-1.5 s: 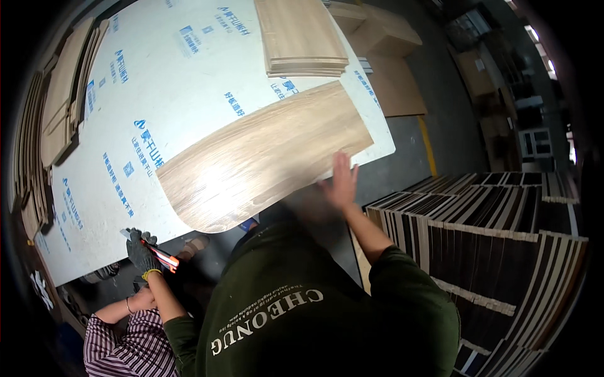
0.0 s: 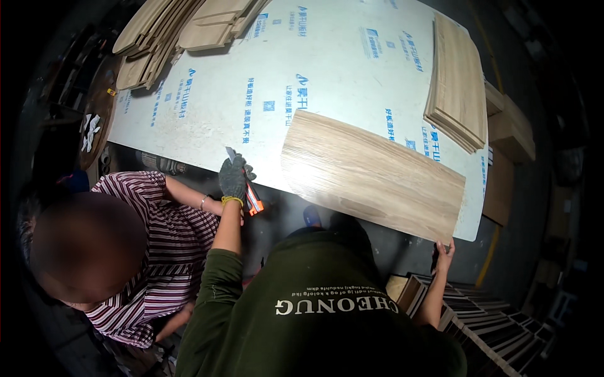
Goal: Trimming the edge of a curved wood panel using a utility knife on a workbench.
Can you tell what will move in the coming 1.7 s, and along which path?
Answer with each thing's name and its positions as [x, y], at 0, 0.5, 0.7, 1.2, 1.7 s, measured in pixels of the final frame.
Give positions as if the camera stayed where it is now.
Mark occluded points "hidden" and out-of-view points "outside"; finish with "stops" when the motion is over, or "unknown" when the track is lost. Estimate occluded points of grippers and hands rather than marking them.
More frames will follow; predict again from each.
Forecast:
curved wood panel: [373, 177] [381, 174] [383, 170] stops

